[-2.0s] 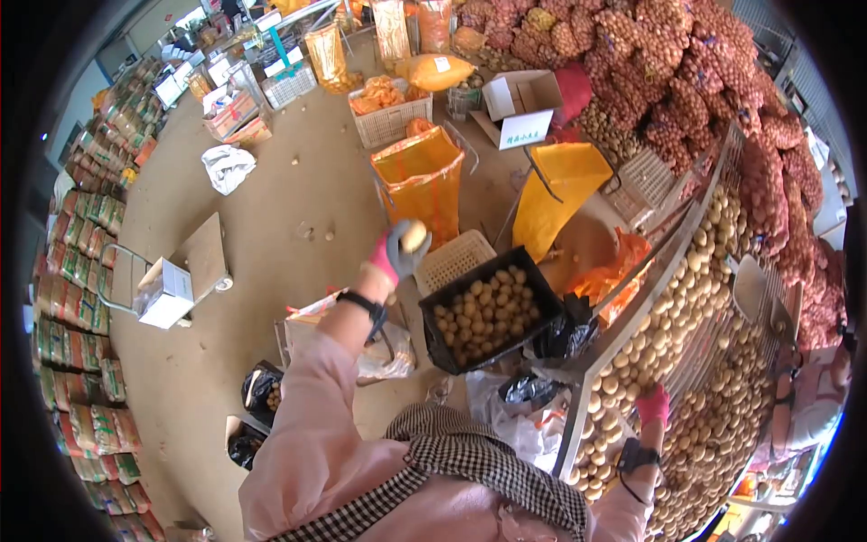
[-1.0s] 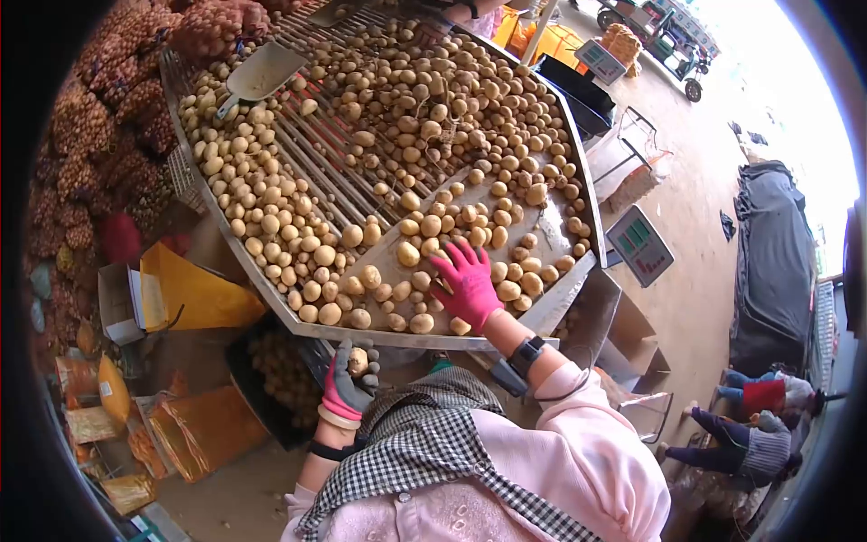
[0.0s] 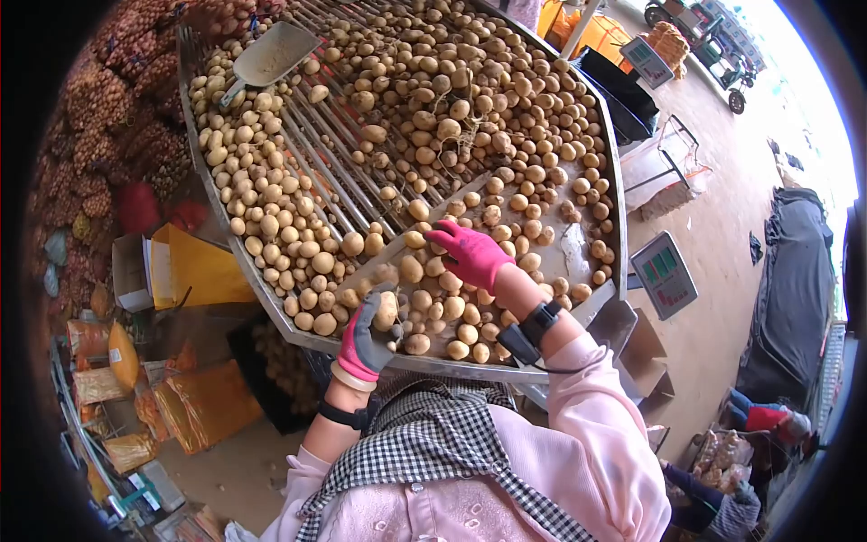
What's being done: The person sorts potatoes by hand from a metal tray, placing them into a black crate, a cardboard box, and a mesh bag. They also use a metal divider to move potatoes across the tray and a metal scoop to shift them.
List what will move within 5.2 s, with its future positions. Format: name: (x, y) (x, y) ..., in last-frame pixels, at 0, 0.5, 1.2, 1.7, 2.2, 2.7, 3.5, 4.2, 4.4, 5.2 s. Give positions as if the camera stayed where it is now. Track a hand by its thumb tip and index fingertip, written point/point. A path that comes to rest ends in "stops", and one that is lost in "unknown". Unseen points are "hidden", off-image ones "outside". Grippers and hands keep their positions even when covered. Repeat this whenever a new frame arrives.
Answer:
elongated knobbly potato: (385, 310) (324, 328) (315, 356) (301, 381) (288, 320) (374, 175) (423, 114) (409, 115) (378, 132) (230, 457)
tan oval potato: hidden (455, 234) (419, 277) (247, 397) hidden hidden hidden hidden hidden hidden
tan oval potato: hidden hidden (393, 263) (237, 383) hidden hidden hidden hidden hidden hidden
round pale potato: hidden hidden hidden hidden (337, 277) (409, 169) (451, 107) (438, 114) (415, 135) (250, 457)
left hand: (365, 295)/(387, 284) (303, 316)/(332, 308) (305, 360)/(317, 340) (297, 391)/(306, 370) (288, 325)/(296, 302) (358, 174)/(382, 162) (408, 114)/(427, 110) (396, 119)/(417, 109) (386, 138)/(398, 124) (225, 465)/(225, 443)
right hand: (448, 261)/(430, 235) (453, 215)/(444, 211) (397, 272)/(390, 255) (316, 290)/(304, 254) (339, 295)/(334, 255) (412, 191)/(420, 155) (447, 120)/(460, 101) (436, 127)/(447, 104) (416, 153)/(425, 122) (307, 304)/(296, 291)

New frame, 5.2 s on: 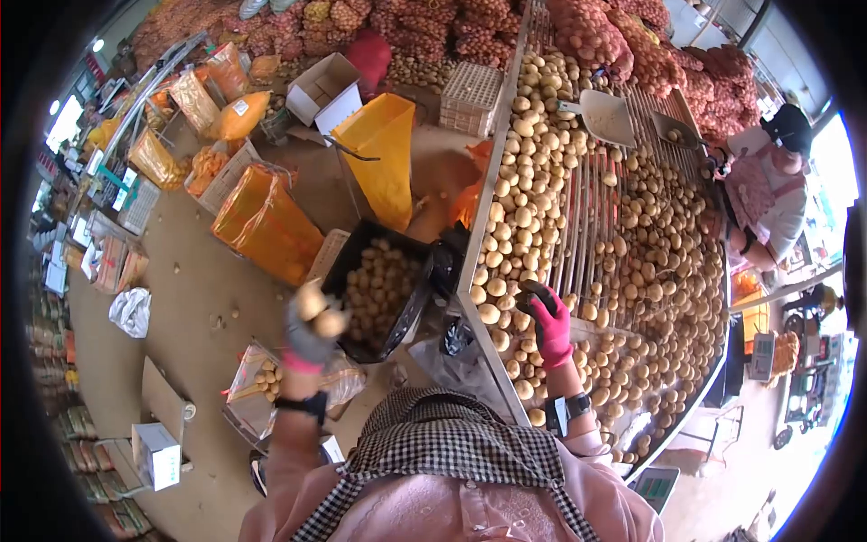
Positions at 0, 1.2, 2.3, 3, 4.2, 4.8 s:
smooth yellow potato: hidden hidden hidden hidden (601, 442) (604, 421)
left hand: (299, 300)/(318, 288) (504, 312)/(516, 298) (501, 289)/(514, 287) (258, 321)/(255, 315) (572, 442)/(576, 433) (584, 385)/(593, 390)
right hand: (533, 299)/(530, 284) (599, 428)/(609, 419) (503, 304)/(512, 274) (453, 211)/(449, 190) (592, 449)/(610, 441) (594, 429)/(608, 413)

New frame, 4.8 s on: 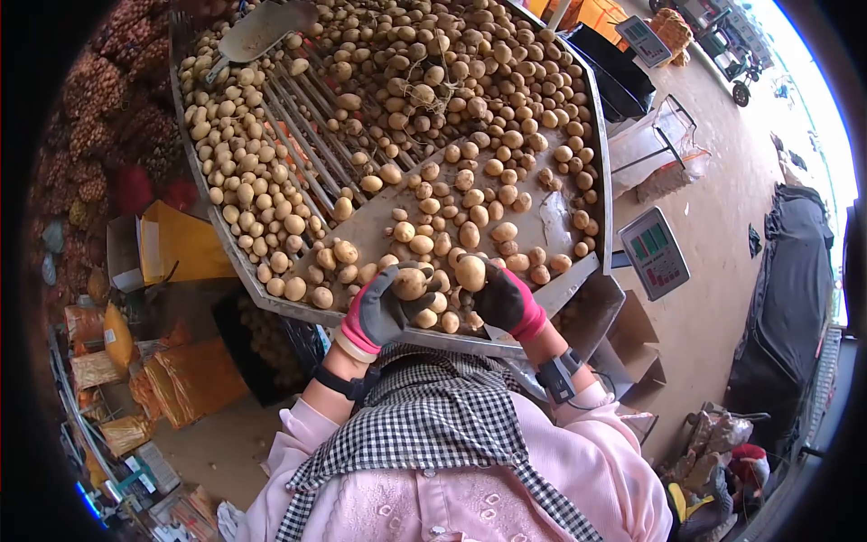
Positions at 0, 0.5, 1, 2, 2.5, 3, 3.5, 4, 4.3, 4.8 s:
brownish oval potato: (409, 283) (336, 331) (245, 366) hidden hidden hidden hidden hidden hidden hidden
smooth yellow potato: (470, 272) (361, 270) (257, 323) (216, 401) (204, 413) (198, 391) (192, 365) stops
left hand: (392, 272)/(417, 261) (341, 331)/(329, 294) (238, 370)/(239, 353) (209, 410)/(208, 393) (198, 417)/(199, 398) (237, 360)/(219, 346) (187, 374)/(189, 354) (192, 373)/(180, 358) (189, 370)/(181, 362) (173, 373)/(181, 351)
right hand: (466, 290)/(466, 259) (363, 289)/(352, 250) (257, 337)/(256, 310) (257, 293)/(254, 284) (220, 323)/(213, 311) (208, 359)/(210, 346) (217, 331)/(210, 323) (219, 349)/(210, 338) (230, 346)/(219, 336) (247, 332)/(237, 321)

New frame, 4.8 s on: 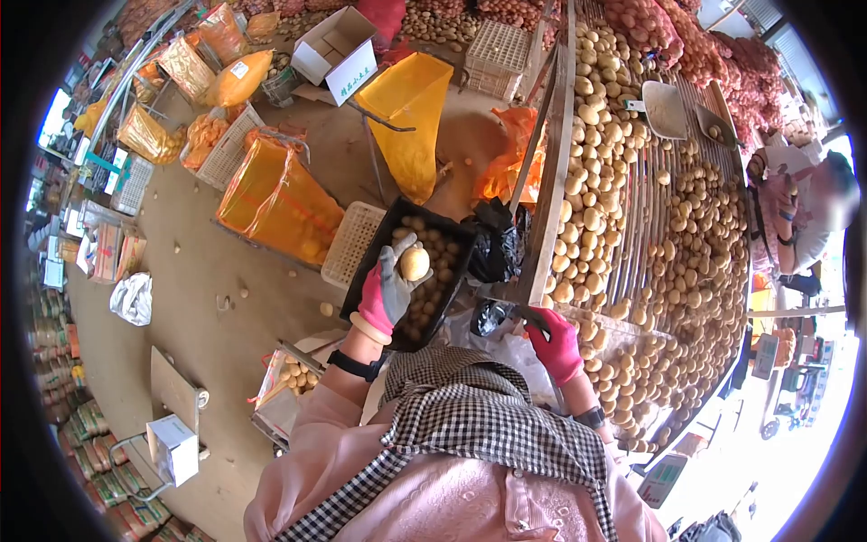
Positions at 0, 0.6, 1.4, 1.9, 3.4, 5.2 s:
smooth yellow potato: (413, 263) (394, 266) (439, 280) (532, 313) (502, 319) (629, 374)
left hand: (393, 250)/(413, 238) (375, 256)/(410, 256) (423, 258)/(453, 271) (524, 305)/(546, 309) (504, 335)/(502, 316) (638, 356)/(640, 366)
right hand: (530, 328)/(529, 310) (533, 331)/(533, 313) (559, 349)/(564, 329) (535, 338)/(551, 302) (514, 338)/(522, 321) (692, 361)/(699, 355)

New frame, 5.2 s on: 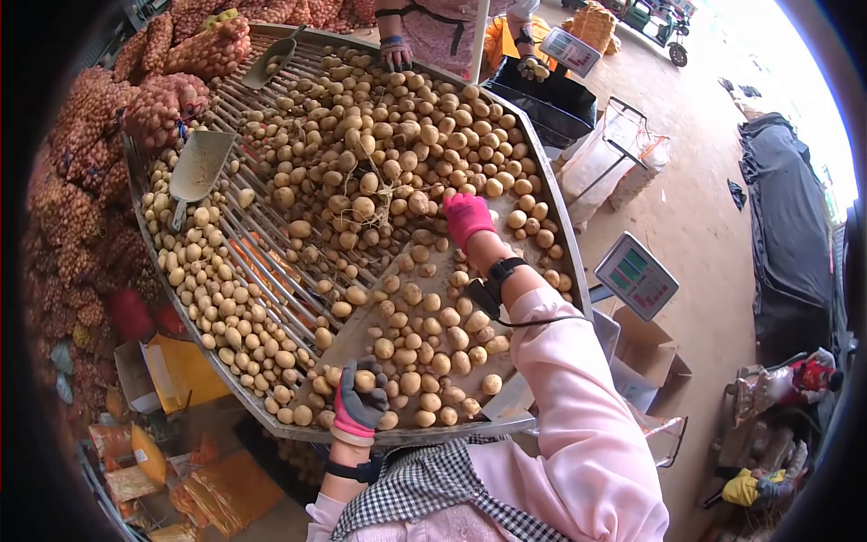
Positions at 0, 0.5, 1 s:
smooth yellow potato: (364, 381) (343, 370) (321, 409)
left hand: (348, 363)/(367, 358) (352, 367)/(341, 354) (304, 409)/(311, 390)
right hand: (455, 221)/(453, 206) (408, 225)/(423, 215) (389, 259)/(377, 263)

